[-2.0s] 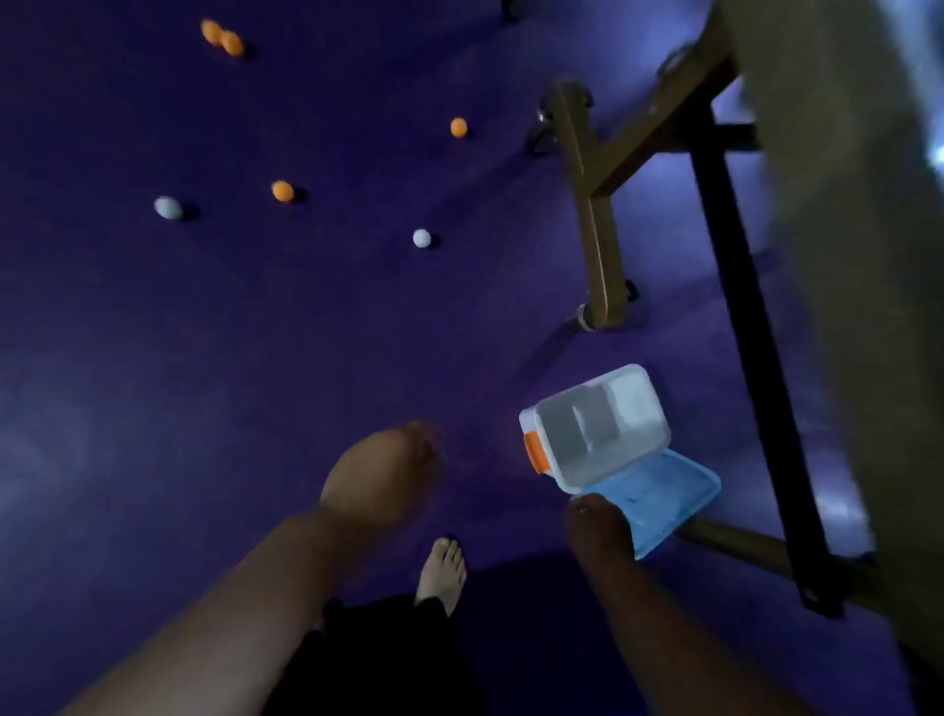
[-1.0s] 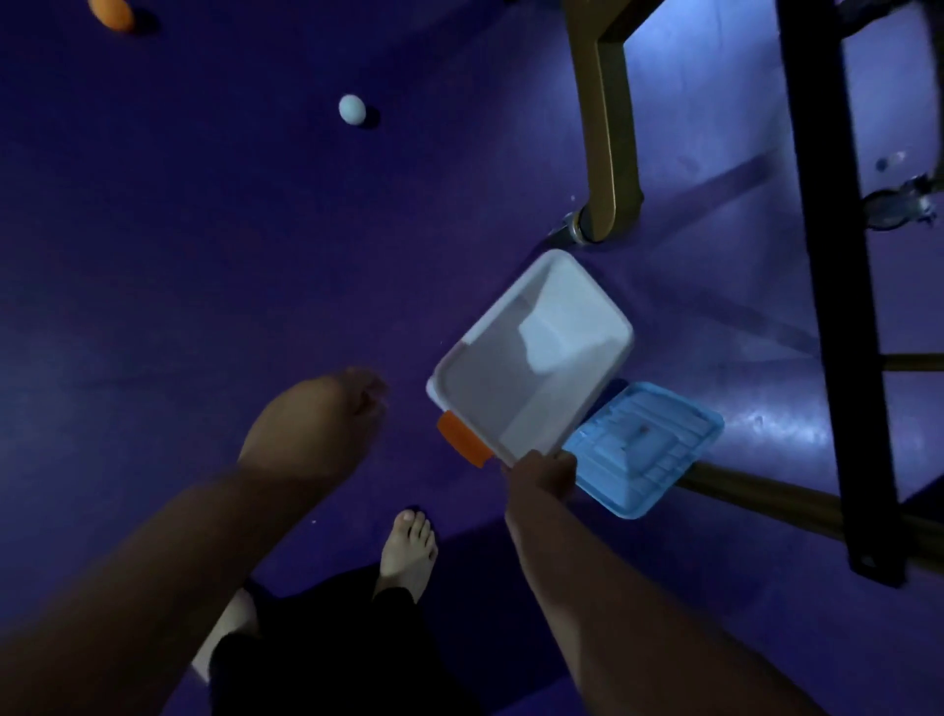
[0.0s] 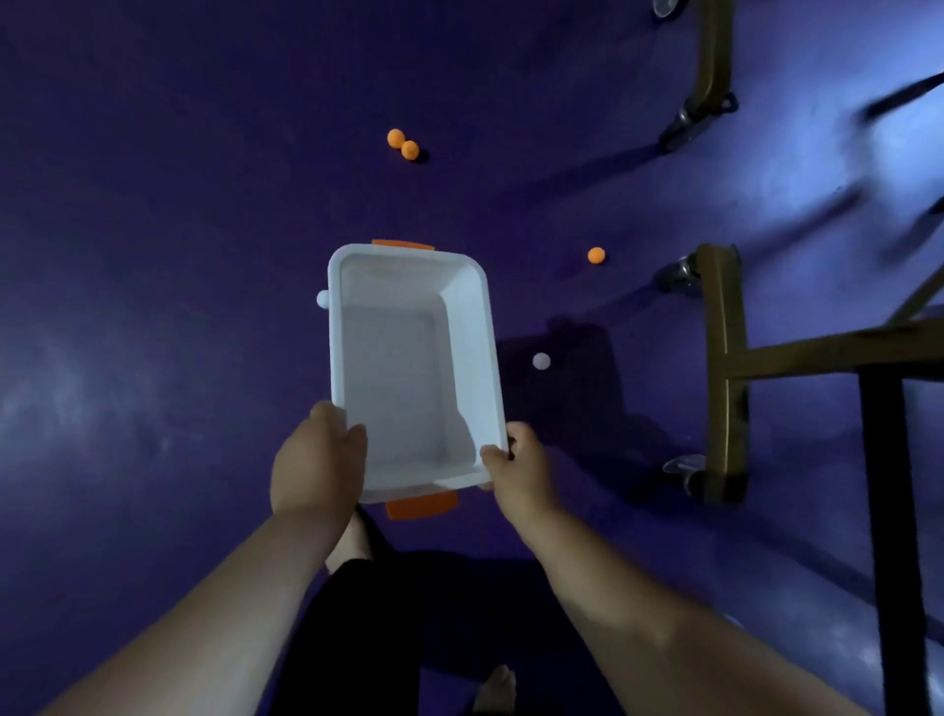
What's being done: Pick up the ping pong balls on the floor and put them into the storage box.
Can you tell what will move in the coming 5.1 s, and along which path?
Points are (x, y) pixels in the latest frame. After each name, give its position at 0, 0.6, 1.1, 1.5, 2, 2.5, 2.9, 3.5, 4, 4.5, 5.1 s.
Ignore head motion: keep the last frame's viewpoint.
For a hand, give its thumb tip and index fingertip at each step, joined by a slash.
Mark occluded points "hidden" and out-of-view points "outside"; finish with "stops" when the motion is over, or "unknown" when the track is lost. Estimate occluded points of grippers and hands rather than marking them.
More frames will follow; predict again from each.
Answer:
white storage box with orange latches: (415, 372) (374, 294) (353, 301) (338, 306) (321, 312) (254, 329) (220, 351) (258, 326) (392, 231) (478, 211) (492, 198)
white ping pong ball: (541, 360) (541, 360) (541, 360) (509, 347) (442, 323) (343, 288) (246, 364) (286, 333) (382, 254) (490, 183) (504, 170)
orange ping pong ball: (425, 297) (425, 297) (425, 297) (425, 297) (423, 295) (319, 275) (231, 351) (265, 309) (389, 173) (490, 167) (506, 155)
white ping pong ball: (323, 300) (323, 300) (323, 300) (323, 300) (323, 300) (323, 300) (323, 300) (349, 275) (405, 232) (490, 233) (502, 203)
orange ping pong ball: (596, 255) (596, 255) (596, 255) (596, 255) (596, 255) (596, 255) (596, 255) (596, 255) (596, 255) (596, 255) (578, 215)
left hand: (347, 419)/(336, 433) (328, 321)/(324, 326) unknown
right hand: (489, 449)/(487, 438) (512, 349)/(504, 350) (516, 362)/(526, 344) (495, 343)/(505, 340) (414, 307)/(413, 287) (299, 276)/(306, 260) (295, 276)/(294, 273) (312, 279)/(320, 260) (472, 211)/(469, 211) (576, 245)/(591, 226) (567, 211)/(572, 190)

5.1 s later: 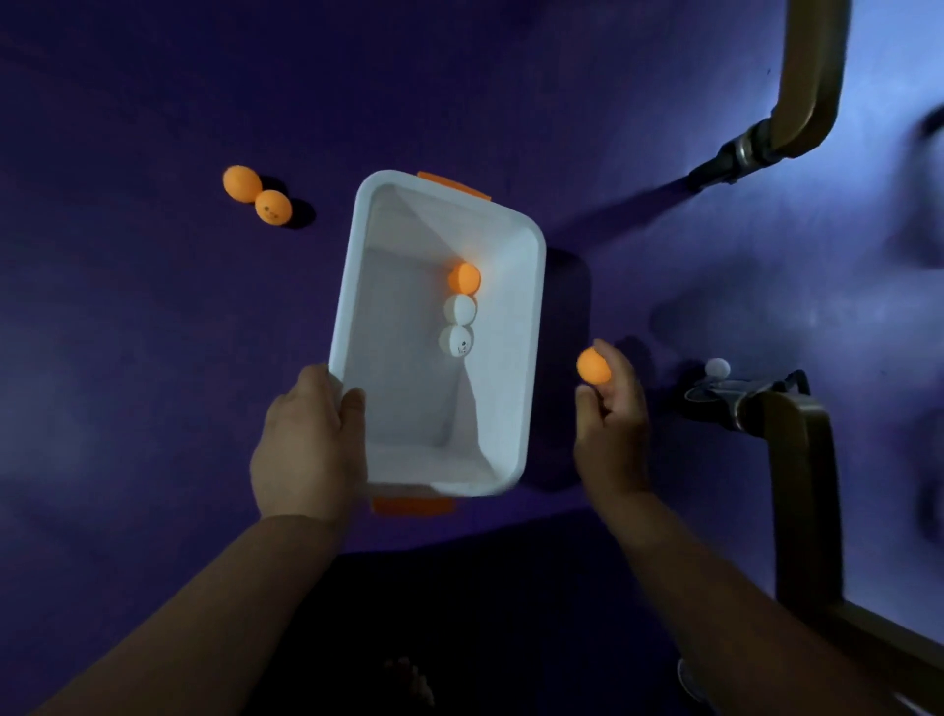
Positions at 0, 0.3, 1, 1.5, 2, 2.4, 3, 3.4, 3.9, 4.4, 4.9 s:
white storage box with orange latches: (437, 337) (485, 285) (626, 244) (605, 238) (544, 217) (455, 185) (449, 181) (446, 181) (447, 182) (448, 167) outside
white ping pong ball: (460, 309) (493, 254) hidden hidden hidden hidden hidden hidden hidden hidden hidden
orange ping pong ball: (465, 278) (508, 234) hidden hidden hidden hidden hidden hidden hidden hidden hidden
white ping pong ball: (456, 341) (489, 287) hidden hidden hidden hidden hidden hidden hidden hidden hidden
orange ping pong ball: (594, 365) (474, 315) hidden hidden hidden hidden hidden hidden hidden hidden hidden
white ping pong ball: (717, 369) (717, 369) hidden hidden (519, 213) hidden hidden hidden hidden hidden hidden
orange ping pong ball: (273, 207) (273, 207) (273, 207) (273, 207) (273, 207) (273, 207) (273, 207) (331, 205) (400, 203) (466, 200) hidden
orange ping pong ball: (242, 183) (242, 183) (242, 183) (242, 183) (242, 183) (242, 183) (242, 183) (244, 183) (300, 101) (446, 166) hidden
left hand: (351, 383)/(332, 405) (398, 318)/(381, 335) (560, 241)/(545, 258) (541, 231)/(524, 249) (480, 219)/(466, 241) (387, 194)/(377, 208) (272, 258)/(291, 212) (235, 203)/(236, 195) (304, 109)/(287, 91) (353, 137)/(319, 120) outside
right hand: (584, 388)/(593, 342) (557, 318)/(590, 274) (698, 349)/(711, 337) (706, 328)/(705, 323) (589, 228)/(613, 186) (538, 234)/(512, 185) (527, 230)/(498, 201) (525, 228)/(499, 200) (523, 228)/(500, 196) (505, 188)/(514, 192) outside

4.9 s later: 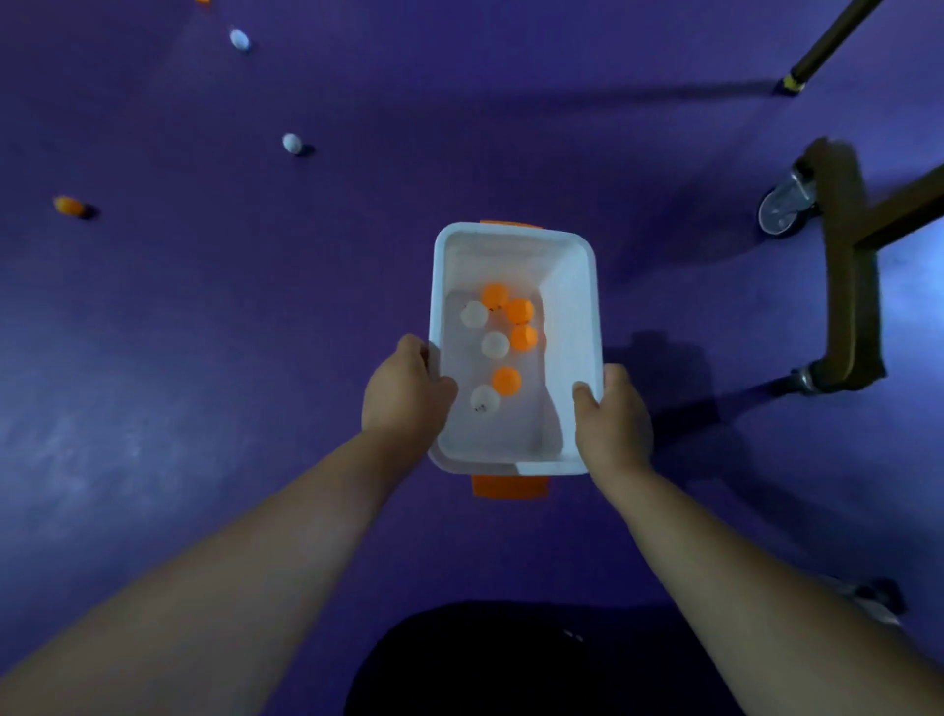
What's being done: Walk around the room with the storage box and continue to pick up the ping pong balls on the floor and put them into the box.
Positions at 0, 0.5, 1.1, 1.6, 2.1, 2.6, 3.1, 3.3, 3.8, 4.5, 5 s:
white storage box with orange latches: (516, 350) hidden hidden hidden hidden hidden hidden hidden hidden hidden outside

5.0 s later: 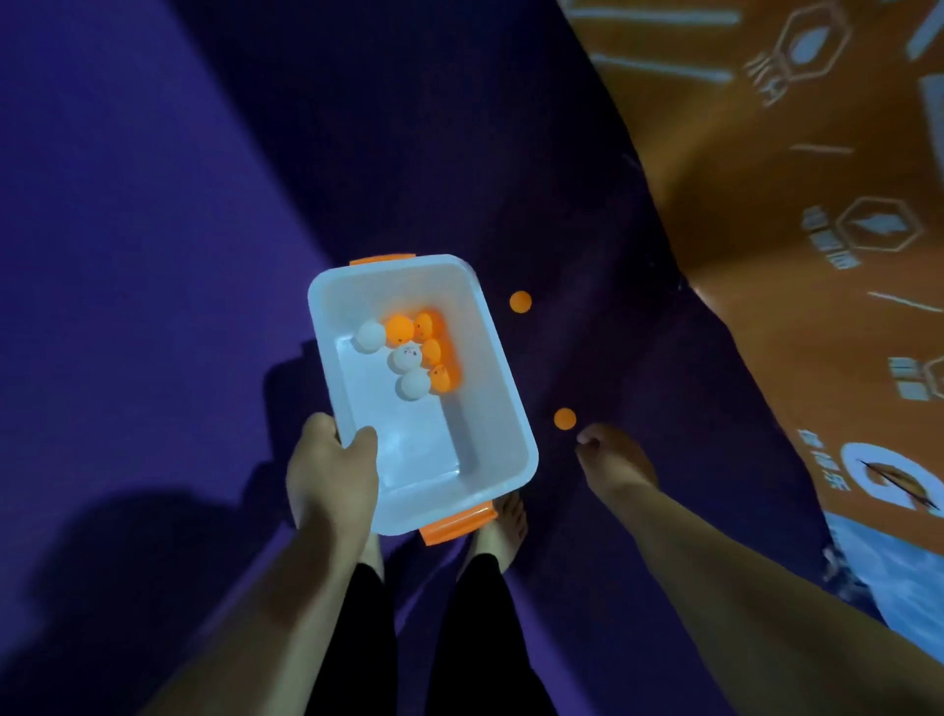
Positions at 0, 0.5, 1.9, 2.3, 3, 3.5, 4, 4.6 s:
white storage box with orange latches: (422, 393) (427, 357) hidden hidden hidden hidden hidden hidden
orange ping pong ball: (565, 419) (558, 410) outside hidden hidden hidden hidden hidden
orange ping pong ball: (521, 301) (521, 301) outside hidden hidden hidden hidden hidden
left hand: (358, 425)/(350, 444) (391, 385)/(384, 400) unknown
right hand: (588, 439)/(578, 437) (548, 404)/(556, 399) outside unknown

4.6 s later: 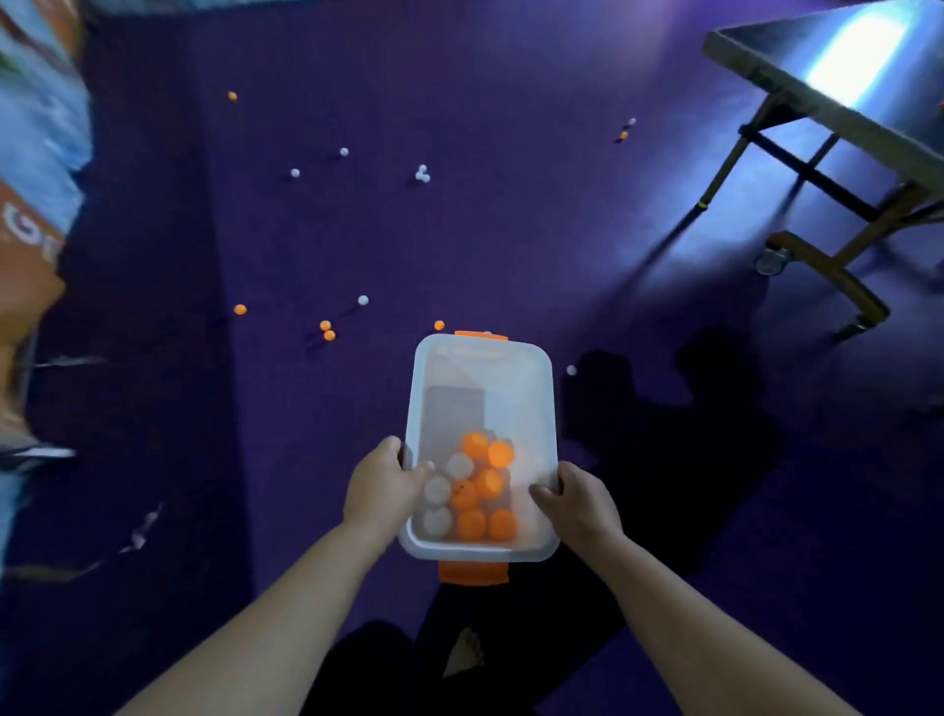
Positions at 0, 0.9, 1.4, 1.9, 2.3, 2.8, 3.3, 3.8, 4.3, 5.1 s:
white storage box with orange latches: (479, 447) (424, 255) (478, 261) (493, 322) (505, 354) (507, 347) (507, 326) (513, 323) (535, 346) (509, 340)
left hand: (427, 461)/(398, 473) (388, 249)/(379, 254) (453, 253)/(445, 258) (476, 315)/(469, 320) (490, 347)/(486, 350) (493, 340)/(489, 341) (492, 317)/(485, 320) (497, 315)/(491, 318) (486, 330)/(487, 330) (450, 320)/(445, 314)
right hand: (535, 488)/(561, 499) (538, 326)/(530, 326) (553, 336)/(548, 341) (529, 416)/(524, 415) (518, 461)/(531, 468) (549, 404)/(551, 407) (557, 359)/(563, 360) (530, 320)/(547, 319) (547, 351)/(550, 353) (522, 344)/(525, 344)

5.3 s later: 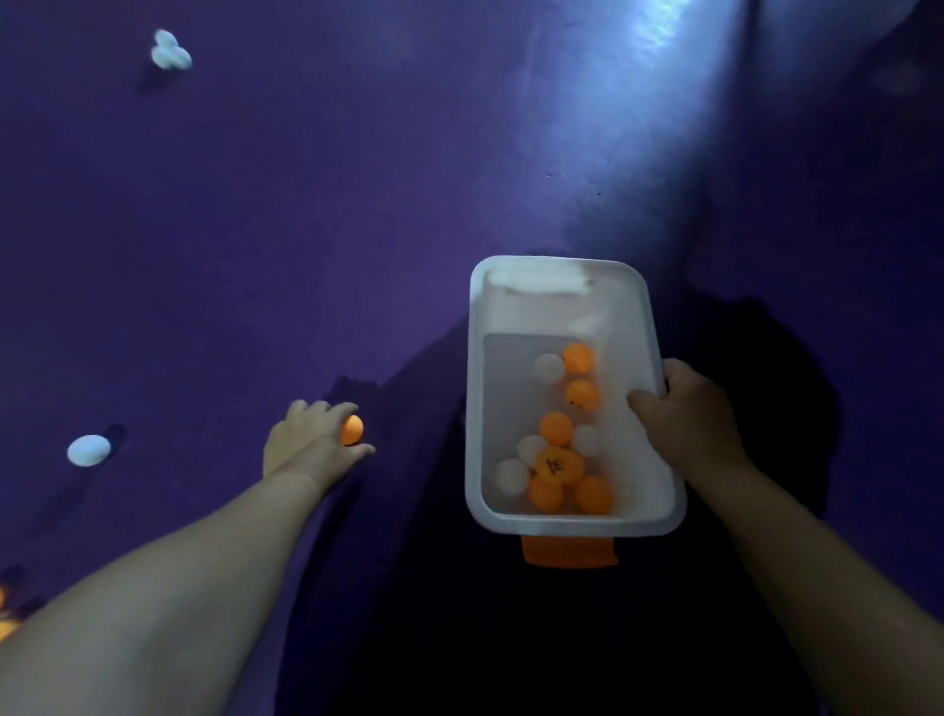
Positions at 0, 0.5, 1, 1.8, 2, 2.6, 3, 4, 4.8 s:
white storage box with orange latches: (571, 396) (522, 405) (416, 392) (206, 446) (177, 436) (92, 459) (62, 489) (70, 502) outside
orange ping pong ball: (350, 430) (444, 303) hidden hidden hidden hidden hidden hidden hidden
white ping pong ball: (89, 450) (89, 450) (89, 450) (89, 450) (74, 435) (15, 425) hidden hidden hidden
orange ping pong ball: (2, 596) (2, 596) hidden hidden hidden hidden outside hidden hidden
left hand: (372, 439)/(352, 404) (468, 316)/(441, 285) (219, 393)/(211, 357) (31, 499)/(21, 465) (52, 469)/(57, 417) outside outside outside outside
right hand: (631, 389)/(633, 384) (584, 386)/(587, 392) (483, 343)/(486, 340) (238, 404)/(244, 404) (209, 405)/(217, 405) (138, 430)/(138, 436) (92, 457)/(102, 450) (101, 473)/(109, 465) outside

